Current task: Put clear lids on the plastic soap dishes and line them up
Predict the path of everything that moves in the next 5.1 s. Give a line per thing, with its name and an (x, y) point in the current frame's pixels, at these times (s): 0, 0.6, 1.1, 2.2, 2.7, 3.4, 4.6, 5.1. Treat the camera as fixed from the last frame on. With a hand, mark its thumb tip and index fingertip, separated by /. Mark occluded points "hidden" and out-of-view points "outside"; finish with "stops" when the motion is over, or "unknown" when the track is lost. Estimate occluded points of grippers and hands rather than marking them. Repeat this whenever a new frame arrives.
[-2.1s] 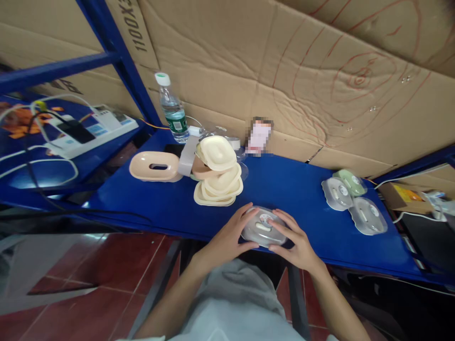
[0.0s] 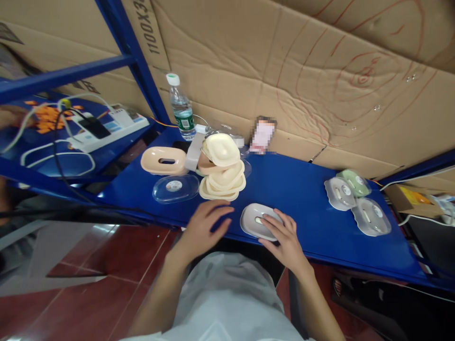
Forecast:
large gray slotted soap dish top: (260, 221) (267, 217) (269, 216) (217, 124) (224, 125) stops
large cream soap dish base: hidden (257, 229) (258, 232) (182, 178) (182, 186) stops
small clear lid: (341, 192) (341, 192) (341, 192) (341, 192) (341, 192) (321, 196) (310, 164) (310, 164)
small gray slotted soap dish top: (340, 196) (340, 196) (340, 196) (340, 196) (340, 196) (320, 200) (271, 202) (310, 180)
small cream soap dish base: hidden hidden hidden hidden hidden hidden (274, 216) (284, 214)
left hand: (226, 219)/(233, 210) (256, 233)/(261, 212) (258, 236)/(258, 208) (185, 198)/(183, 193) (180, 200)/(185, 194) (203, 205)/(208, 201) (253, 219)/(261, 203) (255, 223)/(261, 219)
right hand: (261, 239)/(261, 221) (271, 235)/(268, 219) (275, 234)/(269, 221) (219, 123)/(219, 126) (242, 139)/(238, 131) (312, 207)/(321, 197) (271, 227)/(266, 211) (287, 209)/(285, 191)

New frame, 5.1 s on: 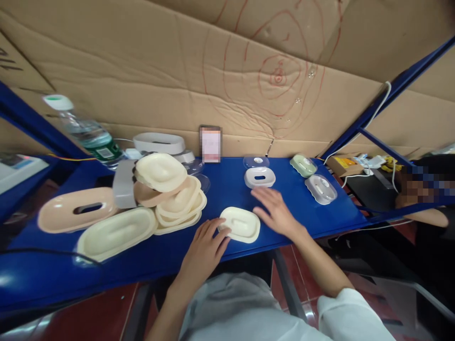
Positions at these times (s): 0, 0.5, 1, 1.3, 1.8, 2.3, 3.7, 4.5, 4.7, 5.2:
small cream soap dish base: (240, 224) (271, 199) stops
small clear lid: (321, 188) (315, 184) (296, 190) (241, 218) (262, 159) stops
small gray slotted soap dish top: (321, 190) (315, 188) (295, 195) (239, 227) (226, 219) (238, 193) (264, 173) stops
small cream soap dish base: hidden hidden hidden hidden hidden (209, 239) (264, 204) (285, 199) stops
small clear lid: (304, 164) (304, 164) (304, 164) (304, 164) (304, 164) (304, 164) (304, 164) (312, 160) (244, 230) (239, 204)
green slotted soap dish top: (303, 167) (303, 167) (303, 167) (303, 167) (303, 167) (303, 167) (303, 167) (310, 163) (239, 235) (203, 238)
left hand: (226, 237)/(231, 230) (226, 236)/(230, 222) (233, 237)/(237, 220) (234, 230)/(217, 206) (215, 221)/(207, 205) (223, 224)/(212, 204) (233, 235)/(237, 232) (240, 239)/(235, 218) (247, 263)/(220, 209) (217, 251)/(180, 222)
right hand: (253, 210)/(247, 193) (303, 193)/(304, 179) (298, 201)/(306, 188) (251, 235)/(246, 204) (243, 196)/(237, 187) (248, 214)/(241, 205) (277, 203)/(273, 196) (309, 171)/(318, 156) (254, 260)/(258, 218) (241, 217)/(242, 200)

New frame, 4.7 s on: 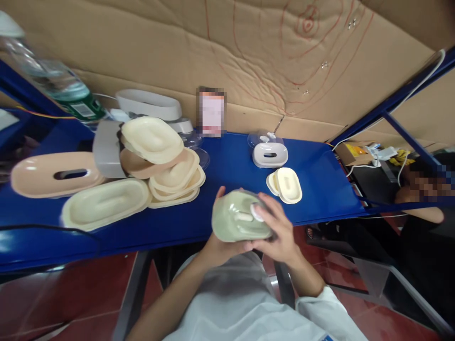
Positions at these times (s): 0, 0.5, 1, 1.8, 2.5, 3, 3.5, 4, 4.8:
small clear lid: (245, 214) (240, 186) (264, 170) (274, 163) stops
green slotted soap dish top: (240, 218) (201, 217) (208, 218) (218, 215) (233, 198) (273, 161) (279, 168) stops
small cream soap dish base: hidden (178, 233) (184, 230) (195, 223) (211, 221) (213, 219) (216, 211) (232, 194) (293, 156)
left hand: (247, 247)/(221, 189) (216, 231)/(176, 199) (218, 233)/(186, 197) (221, 228)/(199, 193) (230, 230)/(210, 188) (229, 230)/(211, 189) (231, 225)/(210, 187) (231, 222)/(208, 184) (231, 221)/(233, 208)
right hand: (254, 244)/(263, 203) (241, 199)/(243, 182) (267, 182)/(267, 167) (297, 198)/(296, 194) (243, 218)/(237, 207) (282, 163)/(280, 154) (233, 229)/(228, 206) (253, 209)/(247, 203) (262, 201)/(257, 196)

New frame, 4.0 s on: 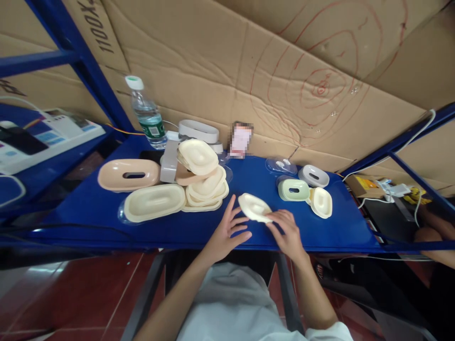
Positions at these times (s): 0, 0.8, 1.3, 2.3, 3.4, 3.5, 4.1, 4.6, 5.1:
green slotted soap dish top: (294, 190) (294, 190) (294, 190) (294, 190) (289, 208) (288, 208) (257, 213) (252, 214) (253, 216)
small cream soap dish base: (255, 207) (307, 182) stops
cream soap dish base: (207, 185) (207, 185) (207, 186) (247, 210) (247, 215) (248, 215) (235, 222) hidden hidden
left hand: (251, 233)/(232, 197) (251, 232)/(251, 221) (213, 211)/(214, 197) (238, 224)/(243, 220) (239, 229)/(243, 213) (240, 229)/(243, 211) (239, 228)/(243, 206) (241, 230)/(242, 215) (240, 230)/(242, 218)
right hand: (269, 225)/(265, 219) (276, 220)/(272, 215) (272, 220)/(268, 214) (272, 219)/(268, 214) (279, 216)/(276, 204) (279, 217)/(278, 206) (261, 230)/(255, 221) (258, 234)/(248, 222) (281, 206)/(282, 191)

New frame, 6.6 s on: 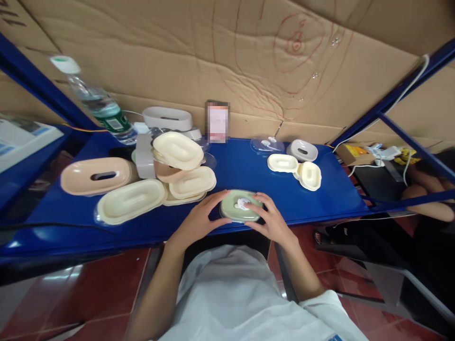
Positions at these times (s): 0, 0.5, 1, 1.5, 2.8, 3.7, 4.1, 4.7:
small clear lid: (271, 143) (271, 143) (271, 143) (267, 146) (259, 155) (259, 155) (259, 155) (253, 164)
small gray slotted soap dish top: (303, 150) (303, 150) (303, 150) (303, 150) (289, 145) (230, 194) (236, 196) (236, 197)
small clear lid: (241, 204) (330, 202) (333, 177) stops
green slotted soap dish top: (239, 207) (329, 205) (332, 180) stops
small cream soap dish base: (282, 163) (282, 163) (280, 163) (232, 196) (233, 199) hidden hidden hidden
left hand: (231, 221)/(230, 194) (229, 214)/(231, 201) (228, 214)/(231, 202) (227, 214)/(233, 203) (227, 215)/(223, 213) (227, 212)/(225, 187) stops
right hand: (249, 224)/(246, 206) (324, 209)/(336, 203) (275, 177)/(276, 167) (268, 156)/(269, 142) (277, 156)/(281, 141) (228, 216)/(222, 198) (237, 182)/(231, 176) (253, 176)/(252, 159)

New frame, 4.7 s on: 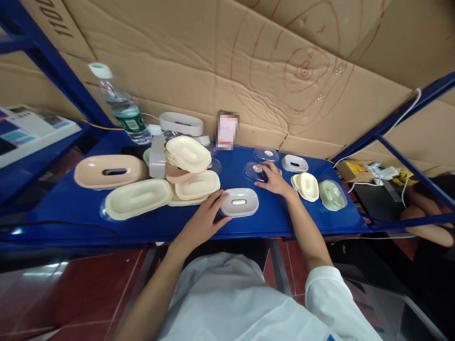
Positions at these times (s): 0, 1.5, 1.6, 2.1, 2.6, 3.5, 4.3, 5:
small clear lid: (267, 154) (267, 154) (267, 154) (267, 154) (267, 154) (267, 154) (267, 154) (257, 178)
small gray slotted soap dish top: (294, 164) (294, 164) (294, 164) (294, 164) (294, 164) (255, 177) (236, 198) (235, 201)
small clear lid: (257, 171) (301, 211) (315, 215) (323, 196) stops
small gray slotted soap dish top: (239, 202) (300, 215) (314, 218) (322, 199) stops
small cream soap dish base: (308, 187) (308, 187) (308, 187) (308, 187) (262, 187) (236, 193) hidden hidden
left hand: (228, 216)/(229, 194) (228, 216)/(232, 202) (228, 215)/(232, 202) (229, 214)/(233, 204) (228, 215)/(234, 199) (230, 212)/(228, 193) (229, 215)/(232, 200) (228, 215)/(224, 190)
right hand: (255, 182)/(256, 167) (296, 223)/(307, 210) (310, 224)/(323, 213) (321, 198)/(332, 191) (258, 211)/(254, 197) (249, 187)/(249, 174) (242, 215)/(233, 204) (259, 190)/(258, 177)

